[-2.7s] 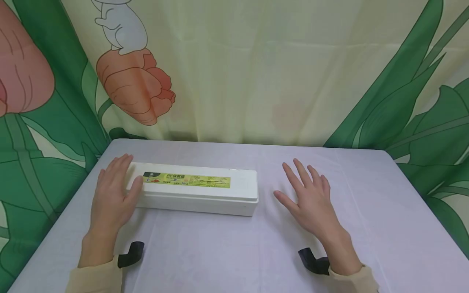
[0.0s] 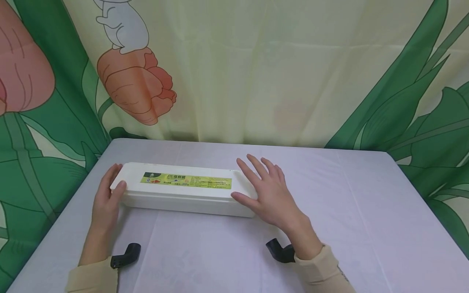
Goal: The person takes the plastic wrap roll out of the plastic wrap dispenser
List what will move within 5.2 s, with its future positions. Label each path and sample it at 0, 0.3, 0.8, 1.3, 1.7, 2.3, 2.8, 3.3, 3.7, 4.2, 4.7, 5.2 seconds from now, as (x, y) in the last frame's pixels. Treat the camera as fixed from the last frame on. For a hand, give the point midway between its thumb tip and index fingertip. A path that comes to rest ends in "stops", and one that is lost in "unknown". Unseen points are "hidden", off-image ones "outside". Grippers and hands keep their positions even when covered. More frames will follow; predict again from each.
white dispenser lid with green label: (187, 181) (187, 181) (187, 181) (187, 181) (187, 181) (187, 181) (186, 182) (185, 176) (195, 170) (204, 168) (213, 166) (218, 166)
left hand: (120, 172) (123, 173) (125, 174) (127, 177) (130, 180) (134, 184) (135, 186) (136, 186) (137, 180) (135, 177) stops
right hand: (238, 178) (234, 180) (231, 184) (230, 188) (228, 190) (226, 190) (226, 188) (228, 186) (238, 182) unknown

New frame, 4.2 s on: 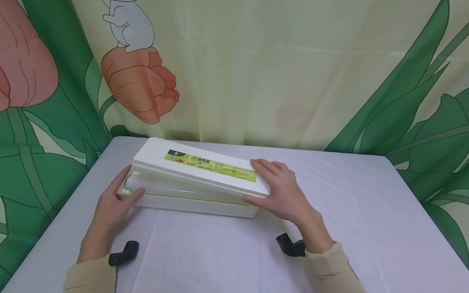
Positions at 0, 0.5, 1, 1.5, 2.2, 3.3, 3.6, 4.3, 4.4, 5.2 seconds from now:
white dispenser lid with green label: (206, 168) (216, 166) (220, 166) (224, 166) (233, 166) (254, 165) (258, 166) (268, 166) (270, 166) (281, 170)

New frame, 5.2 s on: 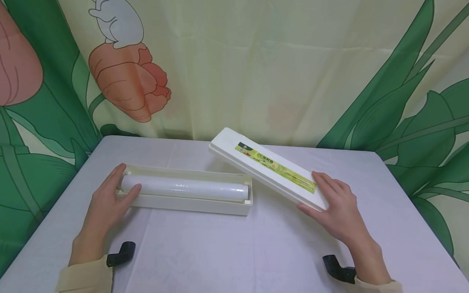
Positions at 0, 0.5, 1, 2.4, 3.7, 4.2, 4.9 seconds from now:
white dispenser lid with green label: (274, 167) (281, 169) (288, 172) (306, 186) (320, 189) (319, 191) (319, 198)

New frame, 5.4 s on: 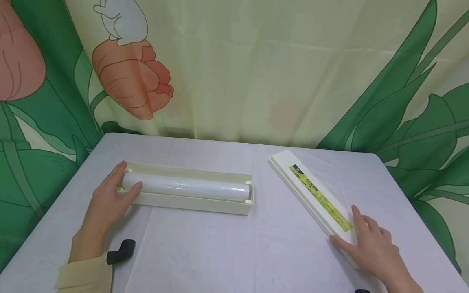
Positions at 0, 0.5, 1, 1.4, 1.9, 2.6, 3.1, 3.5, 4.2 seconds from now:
right hand: (346, 222) (339, 210) (324, 201) (314, 195) (304, 190) (291, 184) (282, 181) (278, 179) (268, 176)

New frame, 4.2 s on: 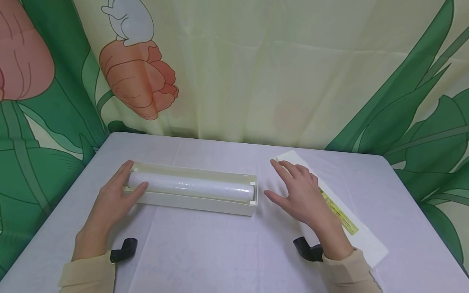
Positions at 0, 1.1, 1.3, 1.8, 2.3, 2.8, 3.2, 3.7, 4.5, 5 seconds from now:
plastic wrap roll: (191, 186) (191, 186) (191, 186) (191, 186) (191, 186) (191, 186) (191, 186) (191, 183) (193, 176) (197, 175)
right hand: (273, 177) (247, 179) (242, 181) (231, 186) (229, 191) (225, 192) (223, 191) (223, 186) (235, 182) (239, 182)

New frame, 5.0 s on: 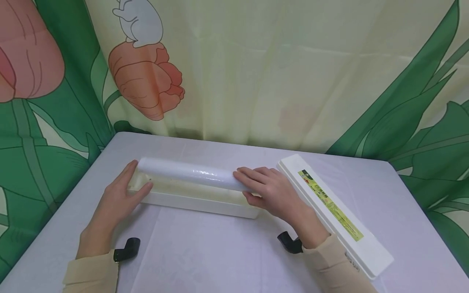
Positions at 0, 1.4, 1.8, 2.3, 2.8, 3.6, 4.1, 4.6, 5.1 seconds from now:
plastic wrap roll: (201, 174) (214, 173) (223, 172) (235, 170) (249, 169) (271, 172) (281, 178) (291, 183) (298, 193)
right hand: (243, 183) (255, 183) (263, 184) (274, 185) (286, 187) (306, 192) (315, 198) (322, 205) (327, 213)

